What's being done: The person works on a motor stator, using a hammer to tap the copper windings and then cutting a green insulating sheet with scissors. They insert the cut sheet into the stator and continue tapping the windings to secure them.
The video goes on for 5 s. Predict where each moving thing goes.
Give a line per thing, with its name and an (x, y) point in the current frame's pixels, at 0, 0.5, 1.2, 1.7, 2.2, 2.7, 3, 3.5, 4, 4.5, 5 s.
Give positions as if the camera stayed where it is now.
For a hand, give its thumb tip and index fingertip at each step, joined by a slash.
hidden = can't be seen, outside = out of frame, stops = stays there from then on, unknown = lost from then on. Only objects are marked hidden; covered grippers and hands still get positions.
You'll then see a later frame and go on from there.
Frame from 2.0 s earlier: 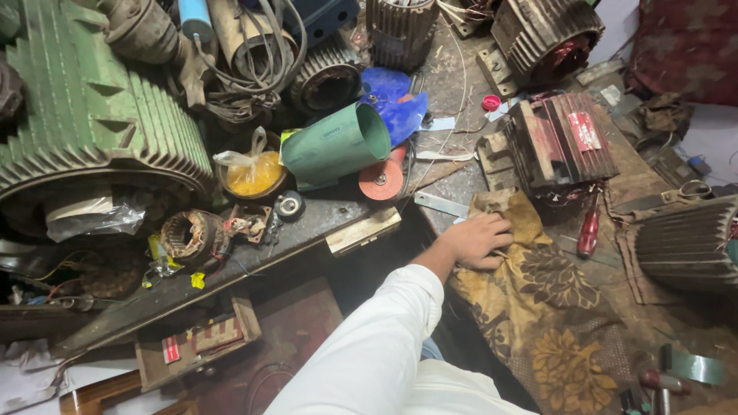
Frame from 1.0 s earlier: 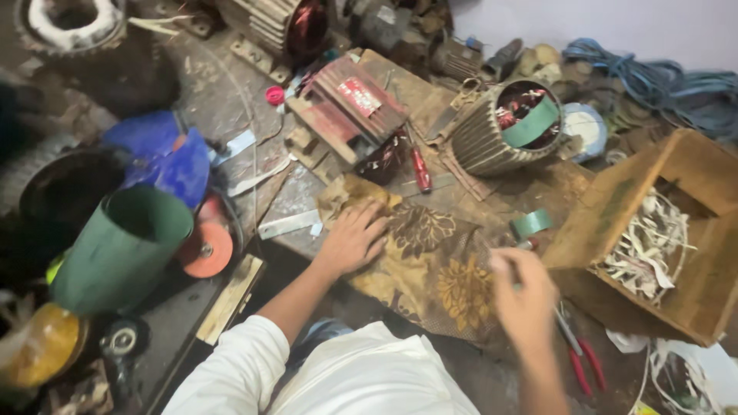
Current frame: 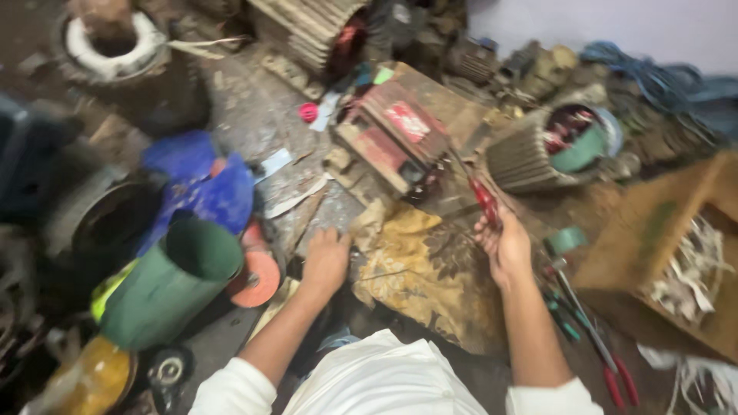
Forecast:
red motor stator with copper windings: (390, 144) (390, 144) (390, 144) (390, 144) (390, 144) (393, 147) (386, 147) (392, 145) (392, 148) (390, 148) (411, 174)
red-handled screwdriver: (480, 194) (584, 351) (566, 304) (563, 280) stops
yellow-brown floral cloth: (424, 271) (424, 271) (424, 271) (424, 271) (442, 273) (447, 279) (451, 276) (443, 271) (443, 271) (455, 271) (452, 267)
wide steel hacksaw blade: (354, 244) (402, 222) (302, 149) (309, 164) (295, 185) stops
left hand: (342, 248)/(348, 232) (324, 247)/(337, 232) (276, 237)/(263, 220) (285, 228)/(282, 209) (375, 171)/(359, 141) (426, 73)/(378, 57) (421, 74)/(385, 60) (418, 73)/(382, 61) (409, 64)/(359, 53) (421, 72)/(375, 78) (462, 112)/(431, 107)
right hand: (502, 199)/(484, 200) (612, 395)/(597, 372) (574, 312)/(592, 301) (544, 304)/(563, 294) (453, 284)/(463, 260) (399, 275)/(407, 236) (405, 283)/(408, 247) (515, 185)/(509, 184) (528, 237)/(550, 221) (420, 273)/(435, 236) (424, 258)/(434, 227)

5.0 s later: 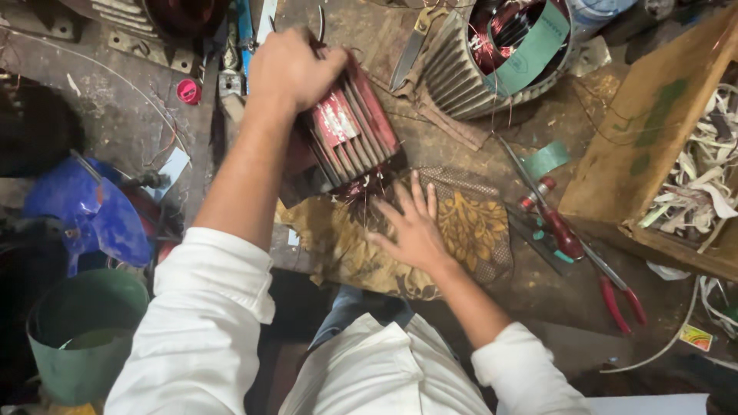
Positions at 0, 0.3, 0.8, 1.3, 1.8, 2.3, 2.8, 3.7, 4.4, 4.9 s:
red motor stator with copper windings: (334, 133) (334, 128) (359, 162) (350, 218) (374, 220) (390, 226) (396, 229) (390, 231) (386, 234) (389, 225)
yellow-brown floral cloth: (398, 236) (395, 233) (414, 244) (441, 267) (461, 260) stops
left hand: (346, 46)/(313, 47) (348, 39)/(305, 51) (378, 81)/(336, 82) (397, 270)/(366, 251) (418, 294)/(396, 262) (382, 283)/(373, 264) (372, 289)/(365, 256) (369, 224)/(372, 197) (367, 243)/(370, 214) (361, 288)/(378, 267)
right hand: (367, 233)/(372, 193) (437, 219)/(445, 190) (441, 220)/(451, 187) (449, 216)/(450, 183) (434, 224)/(424, 182) (445, 189)/(458, 117) (408, 154)/(405, 103) (404, 224)/(408, 196) (397, 262)/(409, 210) (388, 311)/(395, 267)

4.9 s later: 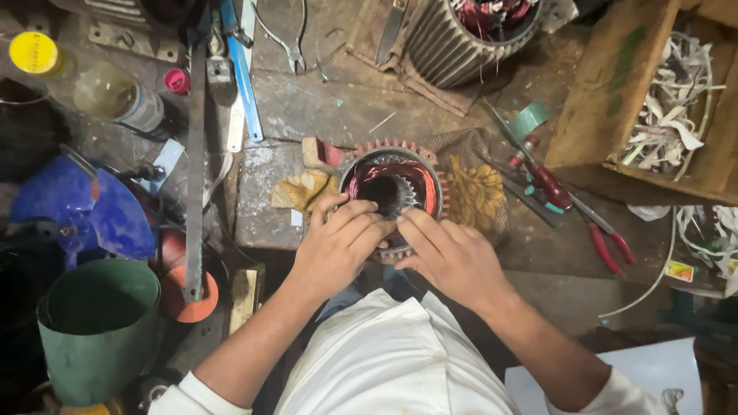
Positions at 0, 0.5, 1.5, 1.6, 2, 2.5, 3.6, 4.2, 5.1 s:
red motor stator with copper windings: (390, 194) (408, 194) (413, 206) (409, 207) (408, 209) (405, 202) (401, 198) (400, 200) (408, 200)
red-handled screwdriver: (535, 168) (535, 168) (542, 181) (540, 178) (550, 180) (521, 187) (653, 189) (617, 179) (602, 175)
left hand: (374, 246)/(389, 222) (375, 227)/(388, 211) (402, 165)/(401, 153) (409, 164)/(404, 155) (398, 160)/(399, 140) (382, 158)/(374, 155) (437, 230)/(426, 220) (431, 236)/(429, 219) (431, 240)/(414, 223)
right hand: (402, 267)/(404, 221) (376, 265)/(405, 213) (542, 203)/(563, 181) (539, 200)/(561, 178) (543, 170)/(563, 146) (512, 199)/(507, 178) outside/(614, 196) (707, 203)/(584, 179) (655, 194)/(564, 183)

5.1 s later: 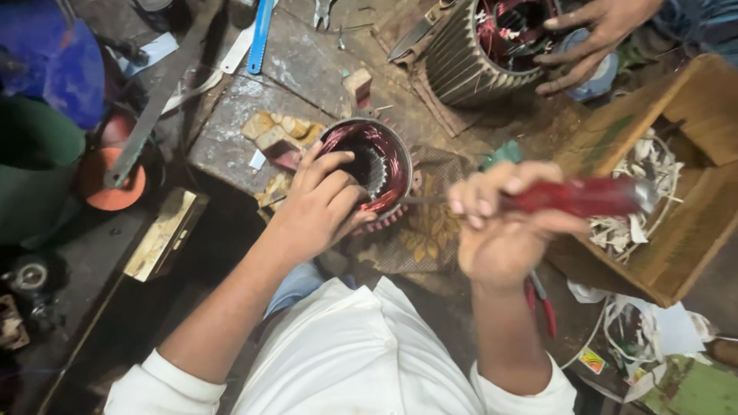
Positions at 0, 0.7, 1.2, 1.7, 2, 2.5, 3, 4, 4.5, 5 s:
red motor stator with copper windings: (366, 171) (369, 174) (370, 173) (371, 173) (363, 176) (362, 176) (363, 175) (353, 162) (362, 172) (364, 173)
red-handled screwdriver: (542, 198) (543, 214) (534, 198) (534, 210) (514, 251) (496, 300) (526, 277) (483, 313) (507, 304) (505, 274)
left hand: (373, 218)/(363, 195) (374, 222)/(365, 195) (352, 214)/(358, 198) (362, 191)/(360, 167) (370, 114)/(357, 88) (361, 109)/(352, 91) (366, 113)/(351, 79) (358, 107)/(343, 69) (362, 112)/(342, 80) (361, 112)/(341, 80)
right hand: (579, 224)/(507, 194) (606, 232)/(536, 207) (591, 212)/(522, 199) (578, 224)/(525, 203) (479, 261)/(488, 238) (516, 299)/(489, 280) (487, 265)/(516, 249) (488, 305)/(498, 301) (476, 286)/(501, 282) (484, 261)/(503, 257)

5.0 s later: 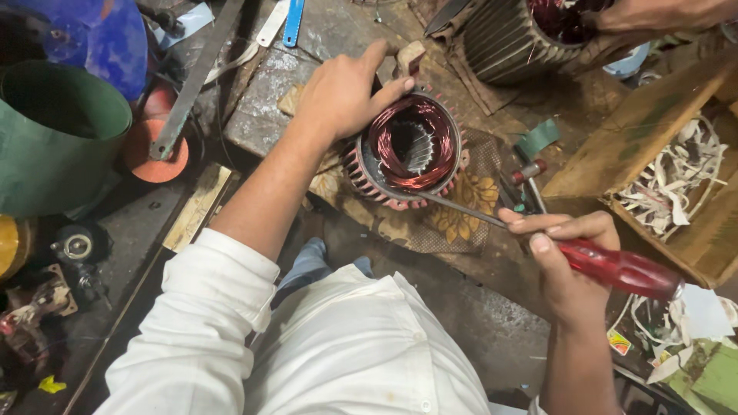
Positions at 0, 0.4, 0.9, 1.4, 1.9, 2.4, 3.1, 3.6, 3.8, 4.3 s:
red motor stator with copper windings: (407, 148) (408, 150) (414, 148) (408, 147) (415, 147) (415, 147) (424, 156) (420, 146) stops
red-handled screwdriver: (559, 248) (539, 247) (518, 202) (522, 252) (513, 234) (526, 244) (500, 321) (554, 240) (558, 287) (572, 233)
left hand: (409, 84)/(387, 51) (412, 87)/(388, 54) (406, 157)/(399, 130) (376, 176)/(401, 150) (384, 169)/(397, 154) (384, 172)/(392, 155) (392, 183)/(400, 155) (417, 195)/(408, 165) (414, 194)/(402, 170) (421, 194)/(401, 168)
right hand: (537, 235)/(557, 231) (538, 241)/(552, 238) (455, 183)/(470, 175) (467, 232)/(485, 220) (467, 222)/(493, 209) (465, 213)/(478, 205) (479, 307)/(501, 307) (515, 232)/(523, 229) (524, 277)/(543, 271) (531, 227)/(547, 223)

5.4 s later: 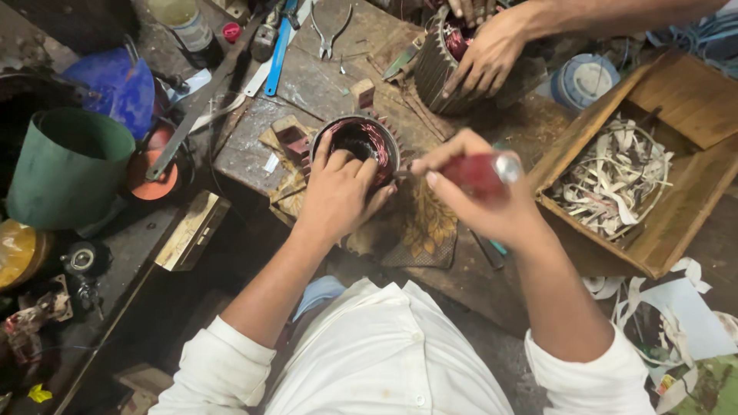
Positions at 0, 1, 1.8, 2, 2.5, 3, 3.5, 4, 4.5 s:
red motor stator with copper windings: (355, 159) (357, 161) (344, 136) (344, 134) (333, 127) stops
red-handled screwdriver: (467, 173) (511, 87) (431, 87) (442, 87) (411, 65) (454, 55) (436, 57) (394, 77) (375, 56)
left hand: (389, 189)/(369, 171) (358, 175)/(336, 141) (351, 157)/(326, 123) (351, 159)/(326, 122) (312, 120)/(311, 110) (314, 112)/(315, 119) stops
right hand: (429, 177)/(429, 166) (476, 86)/(473, 74) (504, 56)/(474, 68) (517, 55)/(482, 73) (460, 54)/(439, 38) outside/(480, 9) outside/(450, 12) (449, 41)/(413, 49) (413, 38)/(392, 15)

